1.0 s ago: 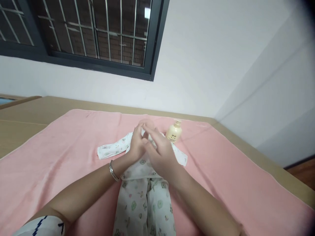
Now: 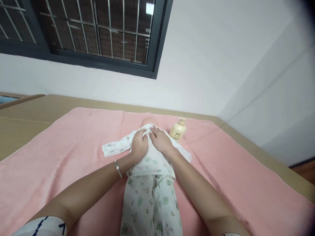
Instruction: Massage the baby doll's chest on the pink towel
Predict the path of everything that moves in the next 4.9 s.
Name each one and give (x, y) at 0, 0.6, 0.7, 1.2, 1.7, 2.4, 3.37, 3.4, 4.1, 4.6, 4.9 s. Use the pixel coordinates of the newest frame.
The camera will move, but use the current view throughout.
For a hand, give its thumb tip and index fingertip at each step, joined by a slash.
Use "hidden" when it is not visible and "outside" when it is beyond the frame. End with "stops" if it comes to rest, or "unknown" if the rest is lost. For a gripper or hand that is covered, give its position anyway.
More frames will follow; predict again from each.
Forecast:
left hand: (144, 134)/(147, 129) (146, 136)/(148, 130) (147, 135)/(147, 130) (149, 139)/(149, 135) (151, 138)/(148, 133) (150, 137)/(149, 134) (149, 136)/(149, 133) (149, 135)/(149, 133) stops
right hand: (150, 132)/(148, 129) (153, 131)/(153, 130) (153, 132)/(154, 131) (155, 133)/(156, 134) (155, 135)/(156, 136) (153, 136)/(154, 137) (153, 132)/(153, 132) (153, 133)/(153, 133) (152, 135)/(150, 136) stops

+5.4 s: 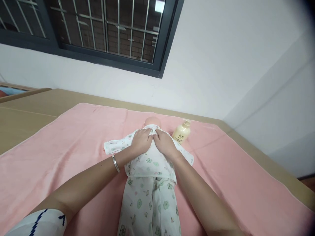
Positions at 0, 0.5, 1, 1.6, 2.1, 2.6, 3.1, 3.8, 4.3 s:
left hand: (151, 134)/(152, 132) (151, 134)/(152, 133) (151, 134)/(152, 133) (151, 138)/(152, 136) (151, 140)/(153, 139) (149, 134)/(152, 132) (147, 132)/(149, 128) (148, 133)/(152, 130) (161, 131)/(163, 127)
right hand: (156, 134)/(154, 134) (155, 134)/(154, 134) (155, 135)/(153, 135) (156, 137)/(156, 138) (156, 135)/(156, 136) (155, 134)/(155, 134) (152, 135)/(149, 128) (155, 134)/(152, 127) (183, 120)/(182, 110)

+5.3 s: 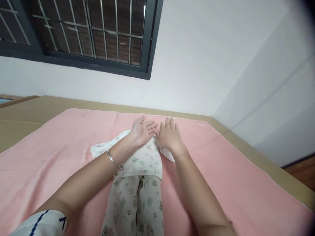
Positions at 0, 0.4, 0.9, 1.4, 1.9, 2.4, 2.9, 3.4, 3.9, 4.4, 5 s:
left hand: (145, 115)/(157, 119) (125, 113)/(134, 107) (126, 139)/(139, 115) (152, 184)/(151, 134) (136, 130)/(141, 127) (133, 133)/(136, 128) (133, 134)/(136, 128) (136, 135)/(138, 130) stops
right hand: (155, 128)/(159, 121) (111, 153)/(125, 118) (119, 167)/(138, 119) (143, 159)/(153, 118) (138, 138)/(135, 129) (138, 138)/(141, 131) (138, 137)/(140, 131) (141, 133)/(143, 130) (142, 133)/(143, 133) (143, 133)/(144, 136) (142, 134)/(140, 132)

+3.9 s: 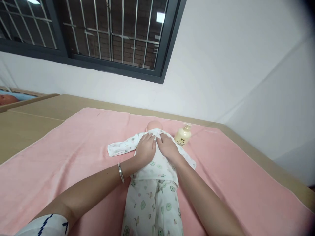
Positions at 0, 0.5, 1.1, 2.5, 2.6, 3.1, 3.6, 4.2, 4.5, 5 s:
right hand: (157, 137)/(158, 137) (159, 137)/(158, 140) (157, 138)/(155, 135) (158, 138)/(156, 139) (156, 141)/(154, 141) (160, 137)/(158, 140) (157, 137)/(156, 138) (157, 139)/(157, 142) (157, 142)/(156, 147) (158, 137)/(159, 136)

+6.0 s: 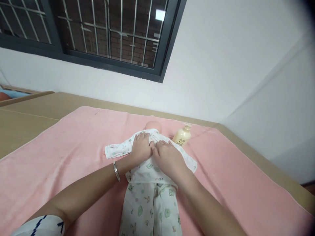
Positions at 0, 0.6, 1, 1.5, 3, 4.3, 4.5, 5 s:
right hand: (155, 145)/(154, 149) (156, 143)/(154, 144) (157, 140)/(156, 136) (156, 139)/(157, 134) (154, 141)/(153, 136) stops

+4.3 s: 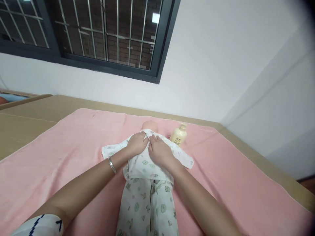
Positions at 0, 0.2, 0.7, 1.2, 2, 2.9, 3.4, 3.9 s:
left hand: (147, 137)/(147, 136) (148, 139)/(147, 136) (147, 138)/(146, 137) (148, 138)/(148, 132) (147, 138)/(146, 132) (153, 141)/(155, 134) (168, 114)/(175, 119) (166, 117)/(179, 120)
right hand: (150, 142)/(150, 136) (152, 138)/(150, 136) (151, 139)/(151, 135) (152, 139)/(149, 133) (152, 137)/(153, 128) (156, 135)/(152, 130) (180, 129)/(180, 118) (165, 125)/(171, 119)

